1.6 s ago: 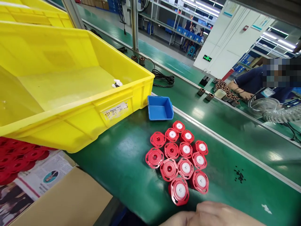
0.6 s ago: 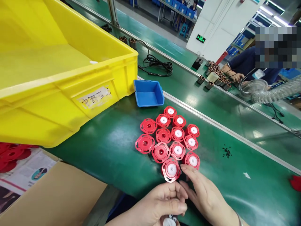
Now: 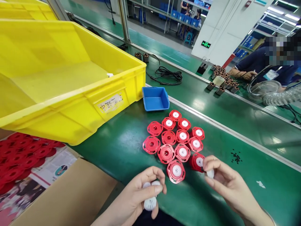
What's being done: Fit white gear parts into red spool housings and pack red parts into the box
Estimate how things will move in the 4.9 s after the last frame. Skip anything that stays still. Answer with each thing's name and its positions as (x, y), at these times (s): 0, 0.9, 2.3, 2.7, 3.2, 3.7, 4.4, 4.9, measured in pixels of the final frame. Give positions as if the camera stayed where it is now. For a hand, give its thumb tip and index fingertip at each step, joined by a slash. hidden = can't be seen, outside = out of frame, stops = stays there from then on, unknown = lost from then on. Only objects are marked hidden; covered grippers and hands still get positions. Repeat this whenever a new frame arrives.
white gear with black shaft: (210, 173) (174, 134) (165, 137) stops
white gear with black shaft: hidden (151, 170) (151, 168) (162, 148) (163, 129) (155, 126) (153, 128) (153, 128)
white gear with black shaft: hidden hidden (140, 177) (142, 173) (142, 173) (141, 171) (137, 178) (151, 156)
left hand: (164, 186)/(164, 182) (151, 159)/(158, 164) (143, 159)/(157, 166) (146, 162)/(155, 165) (146, 161)/(156, 165) (144, 158)/(157, 163) (145, 161)/(158, 180) (145, 162)/(155, 168)
right hand: (205, 177)/(204, 173) (173, 137)/(167, 133) (152, 176)/(141, 164) (165, 147)/(156, 141) (159, 129)/(158, 126) (153, 128)/(147, 127) (140, 192)/(127, 173) (156, 159)/(148, 156)

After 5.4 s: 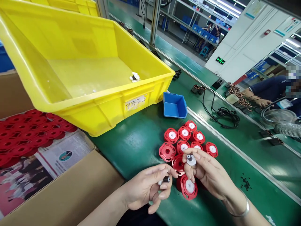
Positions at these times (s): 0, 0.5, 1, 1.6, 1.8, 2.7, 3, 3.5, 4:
white gear with black shaft: (190, 160) (188, 164) (185, 165) (181, 168) (177, 168) stops
white gear with black shaft: (164, 180) (165, 179) (167, 181) (163, 185) (163, 185) (186, 166) (182, 159) (174, 149) (169, 150)
left hand: (167, 169)/(175, 176) (167, 173)/(175, 177) (168, 176)/(178, 176) (166, 176)/(175, 187) (166, 175)/(175, 185) (163, 164)/(172, 183) (163, 163)/(172, 184) (163, 165)/(169, 186) (164, 167)/(169, 187)
right hand: (194, 154)/(185, 154) (187, 167)/(180, 160) (186, 170)/(178, 159) (183, 171)/(175, 163) (184, 175)/(178, 160) (186, 166)/(180, 162) (184, 155)/(178, 158) (173, 153)/(169, 149) (169, 155)/(163, 150)

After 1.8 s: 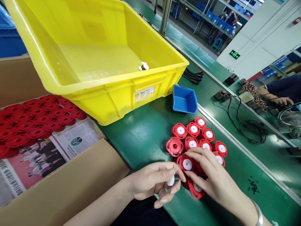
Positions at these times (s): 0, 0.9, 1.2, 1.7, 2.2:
white gear with black shaft: (172, 180) (197, 163) (193, 155) (183, 145) (178, 145)
left hand: (175, 170)/(183, 181) (172, 159)/(180, 178) (172, 158)/(180, 179) (173, 160)/(177, 181) (173, 162)/(177, 183)
right hand: (192, 171)/(187, 156) (196, 164)/(190, 159) (195, 152)/(188, 154) (182, 148)/(178, 144) (178, 150)/(172, 145)

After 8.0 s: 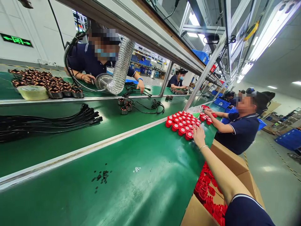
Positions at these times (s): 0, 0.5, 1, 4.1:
right hand: (190, 129)/(193, 124) outside unknown

